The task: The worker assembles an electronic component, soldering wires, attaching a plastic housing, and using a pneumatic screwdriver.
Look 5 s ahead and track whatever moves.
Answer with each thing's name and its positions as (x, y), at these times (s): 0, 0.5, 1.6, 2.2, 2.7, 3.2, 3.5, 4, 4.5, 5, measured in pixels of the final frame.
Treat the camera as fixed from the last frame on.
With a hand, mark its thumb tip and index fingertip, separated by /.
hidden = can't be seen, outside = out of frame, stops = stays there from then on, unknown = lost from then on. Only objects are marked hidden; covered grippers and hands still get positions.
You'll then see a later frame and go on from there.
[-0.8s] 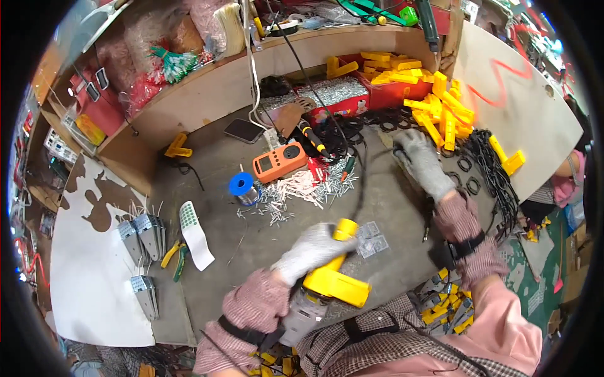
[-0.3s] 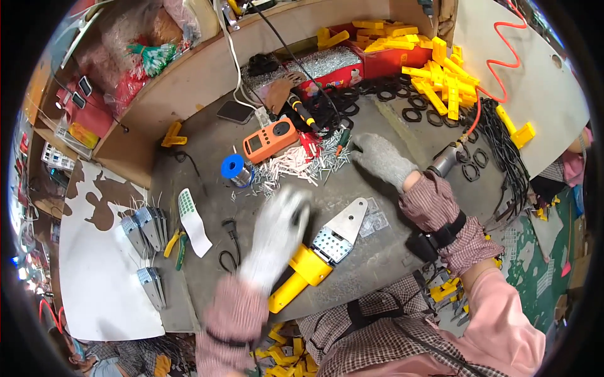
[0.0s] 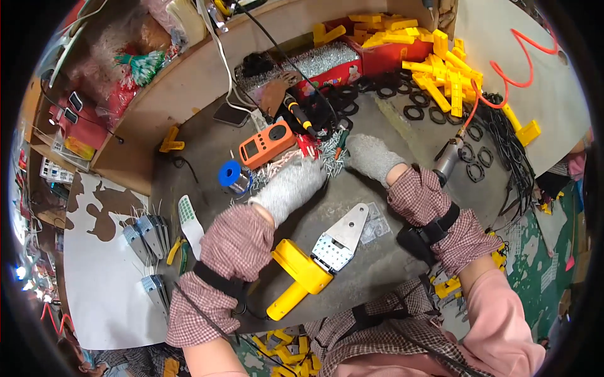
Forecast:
silver pneumatic screwdriver with orange hose: (446, 162) (446, 162) (446, 162) (446, 162) (448, 154) (390, 211) (387, 214) (382, 216) (379, 206) (376, 208)
left hand: (309, 184)/(312, 175) (314, 209)/(321, 200) (337, 283)/(321, 250) (332, 276)/(317, 254) (339, 266)/(321, 246) (334, 268)/(318, 248) (334, 269)/(318, 249) (337, 272)/(320, 250) (328, 259)/(319, 250) (320, 258)/(316, 250)
right hand: (350, 154)/(353, 152) (342, 217)/(335, 204) (339, 267)/(331, 259) (373, 247)/(367, 226) (447, 152)/(467, 129) (401, 182)/(394, 177) (395, 185)/(389, 179) (390, 188)/(381, 188) (388, 179)/(382, 170) (394, 183)/(385, 169)

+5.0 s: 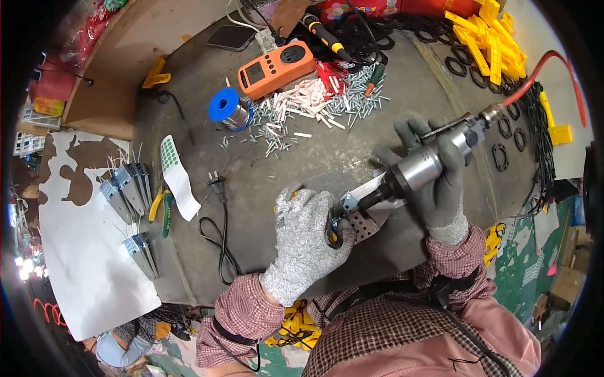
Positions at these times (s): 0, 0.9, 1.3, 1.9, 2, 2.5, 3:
yellow-handled pipe welder with metal heating plate: (338, 226) (330, 243) (326, 230) stops
silver pneumatic screwdriver with orange hose: (416, 170) (461, 169) (415, 175) (396, 165) (396, 165) (419, 185) (411, 183)
left hand: (336, 223)/(332, 213) (308, 282)/(291, 270) (305, 274)/(287, 243) (307, 273)/(286, 238) (305, 273)/(286, 238) (302, 268)/(281, 238) (299, 271)/(285, 235)
right hand: (448, 145)/(433, 123) (507, 149)/(486, 114) (440, 156)/(425, 138) (414, 136)/(401, 129) (411, 135)/(397, 129) (440, 165)/(425, 139) (426, 154)/(406, 142)

